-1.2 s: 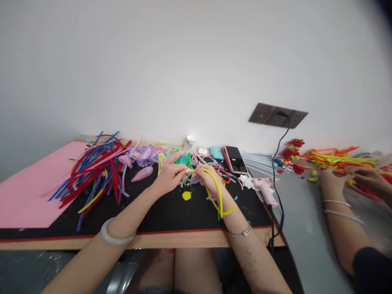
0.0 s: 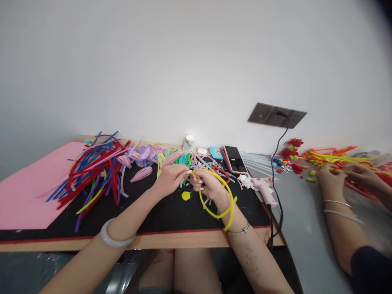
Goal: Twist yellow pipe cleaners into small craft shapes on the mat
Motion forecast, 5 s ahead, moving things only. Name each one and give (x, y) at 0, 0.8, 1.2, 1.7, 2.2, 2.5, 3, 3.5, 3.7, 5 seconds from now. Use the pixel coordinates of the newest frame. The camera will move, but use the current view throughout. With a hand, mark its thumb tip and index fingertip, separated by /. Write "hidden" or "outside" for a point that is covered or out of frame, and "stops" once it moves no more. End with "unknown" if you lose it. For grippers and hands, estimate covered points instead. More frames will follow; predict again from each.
yellow pipe cleaners twisted together: (223, 184) (217, 187) (219, 180) (209, 189) (220, 178) (218, 178) (211, 190) (220, 179) (217, 181) (202, 163)
left hand: (188, 171)/(189, 177) (190, 170)/(185, 179) (189, 171)/(188, 177) (189, 168)/(185, 176) (189, 173)/(189, 177) (189, 166)/(188, 173) (190, 171)/(188, 178) (189, 171)/(190, 177) (190, 170)/(189, 178) (178, 159)/(179, 166)
right hand: (192, 172)/(197, 179) (192, 169)/(195, 180) (194, 170)/(198, 177) (194, 169)/(190, 172) (194, 169)/(200, 179) (197, 166)/(199, 177) (193, 172)/(193, 179) (195, 168)/(198, 178) (196, 168)/(198, 178) (198, 165)/(195, 159)

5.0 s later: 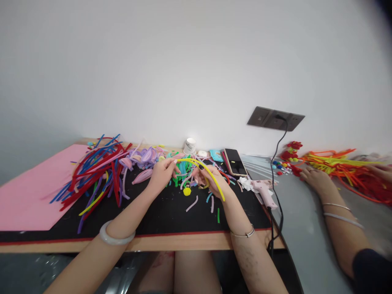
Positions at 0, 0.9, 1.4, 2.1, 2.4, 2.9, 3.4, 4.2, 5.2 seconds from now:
yellow pipe cleaners twisted together: (202, 165) (206, 153) (217, 165) (214, 162) (212, 170) (209, 154) (207, 156) (212, 168) (210, 163)
left hand: (178, 162)/(179, 168) (185, 168)/(185, 172) (192, 175)/(190, 182) (193, 179)/(188, 189) (189, 172)/(189, 178) (191, 175)/(191, 181) (191, 175)/(189, 183) (191, 176)/(190, 183) (189, 171)/(190, 177)
right hand: (198, 167)/(195, 161) (199, 169)/(198, 165) (192, 173)/(194, 175) (195, 172)/(200, 179) (194, 172)/(193, 173) (193, 173)/(195, 177) (197, 171)/(201, 180) (192, 176)/(197, 177) (195, 172)/(197, 166)

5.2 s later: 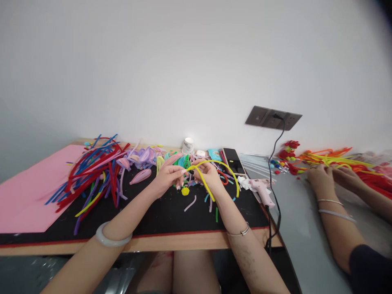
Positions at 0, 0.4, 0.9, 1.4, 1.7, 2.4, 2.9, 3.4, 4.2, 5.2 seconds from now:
yellow pipe cleaners twisted together: (208, 163) (214, 163) (211, 165) (208, 163) (206, 161) (199, 151) (210, 168) (212, 173) (200, 166) (200, 165)
left hand: (187, 171)/(188, 176) (190, 176)/(190, 183) (191, 178)/(191, 183) (192, 179)/(190, 185) (189, 172)/(187, 177) (179, 165)/(180, 159) (187, 178)/(185, 182) (188, 180)/(186, 184) (191, 178)/(188, 183) (190, 179)/(190, 182)
right hand: (193, 172)/(196, 166) (200, 163)/(200, 172) (200, 164)/(201, 168) (198, 165)/(195, 171) (202, 162)/(194, 159) (200, 165)/(214, 145) (192, 179)/(189, 169) (189, 180)/(190, 178) (192, 172)/(196, 181) unknown

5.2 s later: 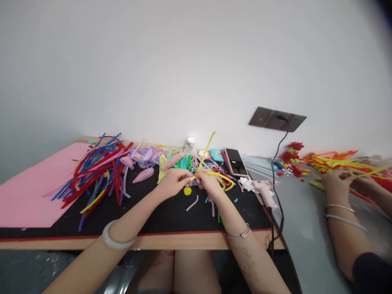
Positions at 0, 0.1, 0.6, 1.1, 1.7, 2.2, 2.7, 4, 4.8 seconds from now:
yellow pipe cleaners twisted together: (202, 165) (203, 163) (207, 163) (205, 161) (201, 158) (197, 159) (210, 169) (212, 166) (202, 161)
left hand: (192, 179)/(193, 182) (191, 178)/(193, 181) (191, 171)/(188, 177) (192, 175)/(190, 180) (192, 177)/(191, 181) (189, 171)/(187, 177) (193, 179)/(190, 183) (194, 178)/(191, 184) (183, 165)/(181, 171)

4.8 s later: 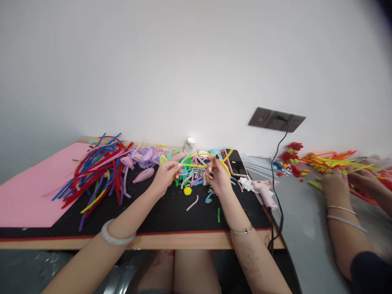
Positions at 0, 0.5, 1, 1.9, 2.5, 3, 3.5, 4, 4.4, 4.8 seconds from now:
yellow pipe cleaners twisted together: (202, 161) (198, 158) (201, 163) (208, 174) (204, 174) (208, 172) (207, 162) (207, 167) (204, 168) (209, 165)
left hand: (183, 165)/(182, 171) (174, 160)/(174, 166) (185, 167)/(183, 170) (194, 178)/(191, 183) (192, 175)/(189, 181) (193, 175)/(188, 181) (193, 178)/(188, 185) (192, 176)/(190, 181) stops
right hand: (216, 157)/(208, 158) (224, 156)/(222, 164) (196, 173)/(197, 168) (195, 174)/(200, 179) (193, 172)/(197, 177) (192, 175)/(190, 171) (195, 173)/(200, 179) (197, 170)/(198, 179) (197, 171)/(196, 181) (192, 180)/(192, 176)

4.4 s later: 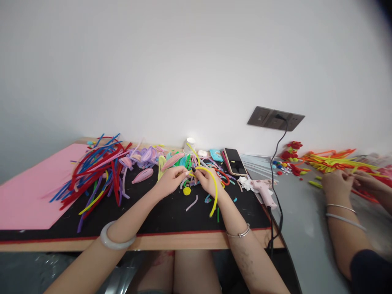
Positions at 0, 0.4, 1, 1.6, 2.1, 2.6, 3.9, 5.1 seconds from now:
yellow pipe cleaners twisted together: (203, 168) (208, 165) (206, 170) (211, 169) (211, 168) (205, 163) (209, 157) (198, 175)
right hand: (196, 171)/(195, 181) (191, 180)/(191, 176) (192, 173)/(195, 183) (197, 168)/(198, 169) (202, 165)/(202, 167) (199, 168)/(196, 156) (194, 172)/(201, 179) (190, 182)/(192, 177)

